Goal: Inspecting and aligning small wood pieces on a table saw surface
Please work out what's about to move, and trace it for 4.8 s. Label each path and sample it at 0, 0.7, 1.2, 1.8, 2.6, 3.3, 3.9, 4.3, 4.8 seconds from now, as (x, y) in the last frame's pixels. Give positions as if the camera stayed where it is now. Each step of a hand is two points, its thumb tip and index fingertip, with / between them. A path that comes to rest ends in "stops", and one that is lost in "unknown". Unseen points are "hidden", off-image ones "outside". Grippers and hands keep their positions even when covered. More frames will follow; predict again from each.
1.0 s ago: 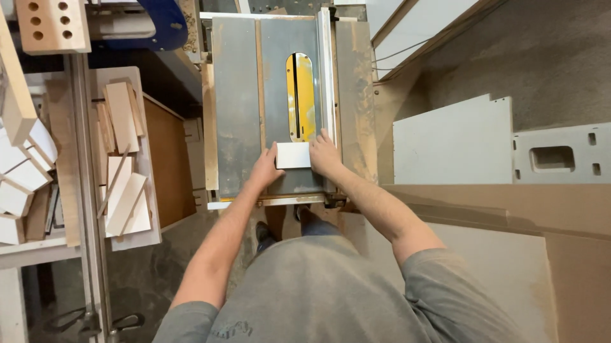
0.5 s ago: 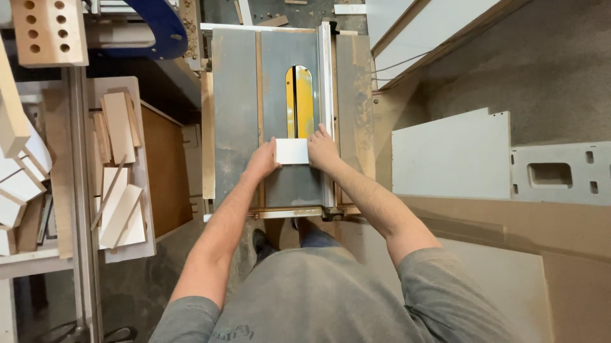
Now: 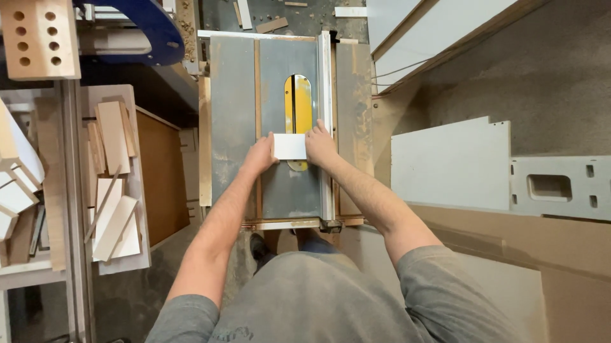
small white wooden board: (291, 147) (289, 128) (289, 101) (303, 113) (295, 189) (293, 167) (292, 136) (292, 120) (293, 90)
left hand: (281, 161)/(271, 133) (278, 146)/(269, 116) (278, 119)/(268, 93) (292, 181)/(281, 162) (281, 187)/(277, 176) (282, 181)/(272, 153) (282, 151)/(271, 124) (282, 136)/(271, 109) (271, 113)/(263, 98)
right hand: (310, 151)/(307, 136) (309, 130)/(307, 120) (306, 97)/(306, 94) (288, 148)/(305, 137) (314, 207)/(312, 180) (311, 169)/(310, 155) (311, 141)/(311, 126) (311, 124)/(310, 112) (311, 94)/(313, 83)

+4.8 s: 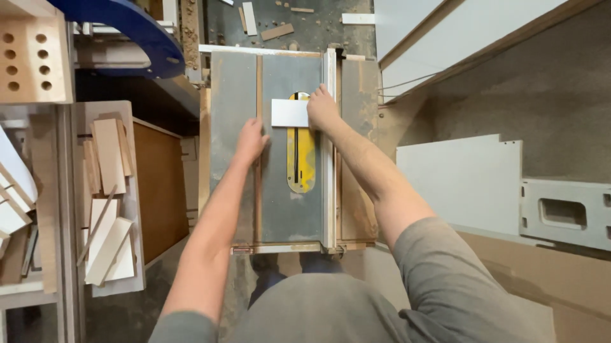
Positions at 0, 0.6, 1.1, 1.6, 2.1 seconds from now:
small white wooden board: (292, 113) (319, 80) (291, 296) (242, 264) (225, 208)
left hand: (269, 137)/(261, 120) (200, 280)/(189, 272) (251, 323)/(251, 307) (235, 272)/(233, 258) (214, 213)/(210, 204)
right hand: (311, 118)/(314, 107) (328, 106)/(343, 103) (325, 315)/(289, 304) (352, 276)/(350, 275) (368, 200)/(371, 194)

